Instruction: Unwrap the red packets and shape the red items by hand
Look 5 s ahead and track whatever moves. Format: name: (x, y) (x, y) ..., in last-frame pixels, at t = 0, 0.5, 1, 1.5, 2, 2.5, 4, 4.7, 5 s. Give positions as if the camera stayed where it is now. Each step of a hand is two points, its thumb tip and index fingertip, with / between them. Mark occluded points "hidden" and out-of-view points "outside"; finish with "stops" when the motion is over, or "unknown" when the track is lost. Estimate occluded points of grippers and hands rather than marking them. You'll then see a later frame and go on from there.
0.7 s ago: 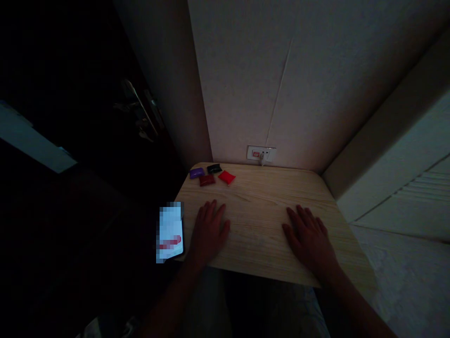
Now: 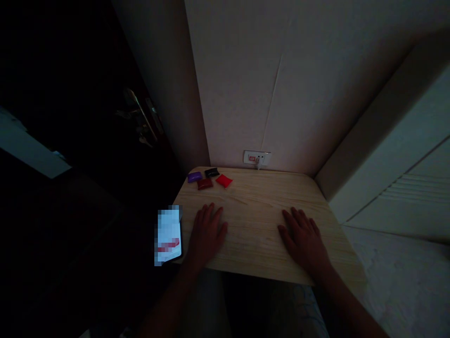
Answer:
bright red packet: (224, 181) (224, 181) (226, 179) (248, 213) (259, 223) (264, 228) (258, 232) (259, 228) (257, 232)
left hand: (224, 223)/(222, 209) (228, 204)/(228, 194) (230, 184)/(231, 178) (246, 197)/(250, 198) (254, 218)/(253, 222) (261, 229)/(259, 227) (250, 231)/(253, 234) (259, 234)/(255, 245) (261, 244)/(260, 255)
right hand: (283, 226)/(284, 212) (284, 226)/(285, 214) (284, 226)/(284, 214) (254, 213)/(253, 199) (262, 227)/(261, 216) (270, 229)/(267, 217) (263, 233)/(262, 218) (259, 247)/(258, 247) (259, 253)/(259, 256)

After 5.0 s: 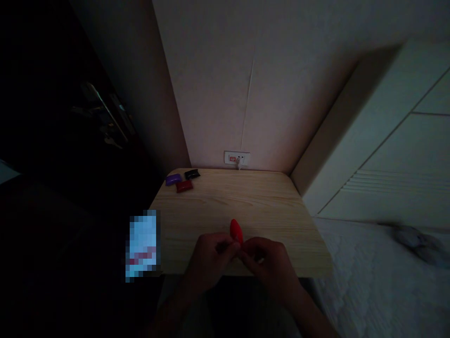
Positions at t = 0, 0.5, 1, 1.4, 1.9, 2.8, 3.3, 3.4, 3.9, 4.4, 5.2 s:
bright red packet: (236, 232) (242, 236) (239, 233) (237, 240) (234, 248) (236, 257) (236, 270) (236, 272) (234, 266) (234, 270) (233, 261)
left hand: (240, 243)/(240, 255) (240, 243)/(242, 255) (238, 237)/(238, 247) (234, 241)/(233, 247) (246, 266)/(241, 238) (247, 272)/(246, 256) (243, 287)/(247, 267) (243, 289)/(247, 271) (238, 282)/(245, 262) (238, 286)/(241, 272) (240, 273)/(243, 262)
right hand: (238, 253)/(239, 256) (241, 250)/(239, 254) (242, 238)/(248, 254) (243, 240)/(244, 248) (245, 242)/(247, 255) (253, 247)/(248, 252) (251, 260)/(250, 262) (251, 261)/(251, 266) (245, 261)/(245, 263) (248, 262)/(248, 269) (247, 275)/(244, 280)

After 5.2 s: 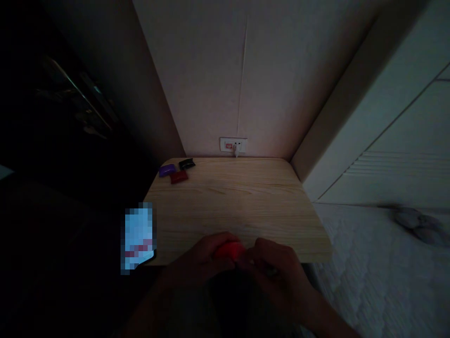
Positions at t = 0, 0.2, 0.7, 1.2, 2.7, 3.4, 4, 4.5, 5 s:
bright red packet: (230, 252) (230, 249) (230, 251) (230, 245) (227, 255) (227, 243) (231, 253) (237, 251) (238, 250)
left hand: (237, 264)/(241, 252) (241, 257)/(240, 260) (241, 252)/(240, 250) (237, 244)/(237, 241) (229, 231)/(227, 238) (227, 240)/(232, 236) (237, 263)/(238, 241) (237, 256)/(245, 241) (238, 257)/(246, 243)
right hand: (244, 266)/(241, 271) (244, 264)/(247, 273) (247, 254)/(249, 264) (249, 245)/(250, 252) (255, 281)/(237, 253) (247, 246)/(242, 248) (259, 258)/(244, 246) (255, 271)/(241, 241) (253, 267)/(242, 241)

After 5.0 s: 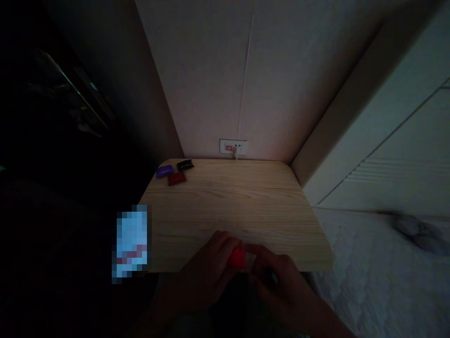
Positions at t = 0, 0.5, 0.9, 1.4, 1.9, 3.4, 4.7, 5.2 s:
bright red packet: (237, 257) (234, 253) (237, 252) (242, 256) (236, 259) (233, 278) (231, 256) (232, 252)
left hand: (236, 265)/(245, 251) (246, 262)/(243, 245) (249, 262)/(240, 251) (253, 270)/(240, 256) (248, 276)/(243, 263) (240, 314)/(243, 298) (240, 265)/(233, 256) (238, 259)/(235, 248)
right hand: (252, 277)/(241, 248) (248, 269)/(243, 255) (242, 260)/(243, 258) (249, 255)/(247, 265) (254, 282)/(240, 251) (257, 327)/(229, 292) (250, 283)/(236, 251) (252, 290)/(237, 251)

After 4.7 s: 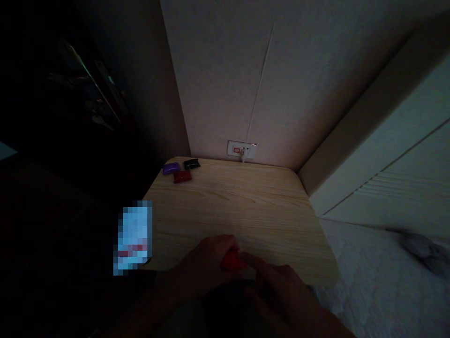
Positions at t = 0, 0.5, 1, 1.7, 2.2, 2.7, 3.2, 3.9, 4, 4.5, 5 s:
bright red packet: (233, 261) (235, 258) (231, 265) (233, 249) (233, 241) (232, 244) (229, 249) (231, 254) (230, 247) (239, 245) (230, 235)
left hand: (242, 272)/(235, 261) (240, 265)/(238, 254) (235, 266)/(238, 258) (239, 251)/(238, 246) (239, 253)/(239, 240) (236, 238)/(236, 242) (230, 254)/(241, 239) (237, 270)/(248, 229) (240, 264)/(243, 234) (232, 237)/(245, 237) (227, 223)/(230, 227)
right hand: (252, 292)/(238, 256) (253, 299)/(240, 257) (249, 309)/(229, 266) (247, 268)/(232, 257) (249, 265)/(241, 238) (243, 274)/(230, 241) (247, 272)/(236, 243) (246, 274)/(227, 261) (246, 271)/(229, 246) (252, 277)/(245, 239) (237, 274)/(235, 233)

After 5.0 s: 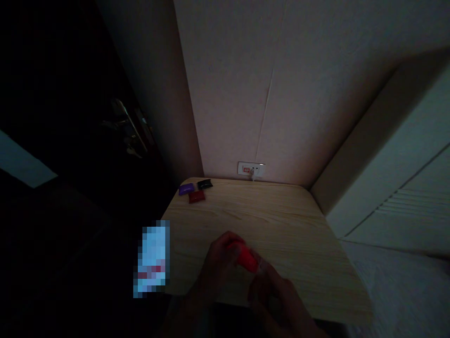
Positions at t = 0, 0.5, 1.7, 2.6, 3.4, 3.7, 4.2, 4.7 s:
bright red packet: (245, 257) (227, 250) (230, 250) (226, 251) (231, 250) (234, 254) stops
left hand: (242, 245)/(246, 248) (226, 227)/(232, 232) (231, 224)/(232, 237) (220, 225)/(223, 234) (224, 225)/(227, 231) (229, 229)/(231, 233) (231, 230)/(232, 231) (223, 226)/(229, 222)
right hand: (255, 302)/(251, 256) (249, 288)/(232, 258) (249, 284)/(232, 256) (248, 284)/(234, 259) (246, 283)/(239, 253) (249, 284)/(231, 253) (245, 278)/(245, 245) (251, 287)/(248, 253)

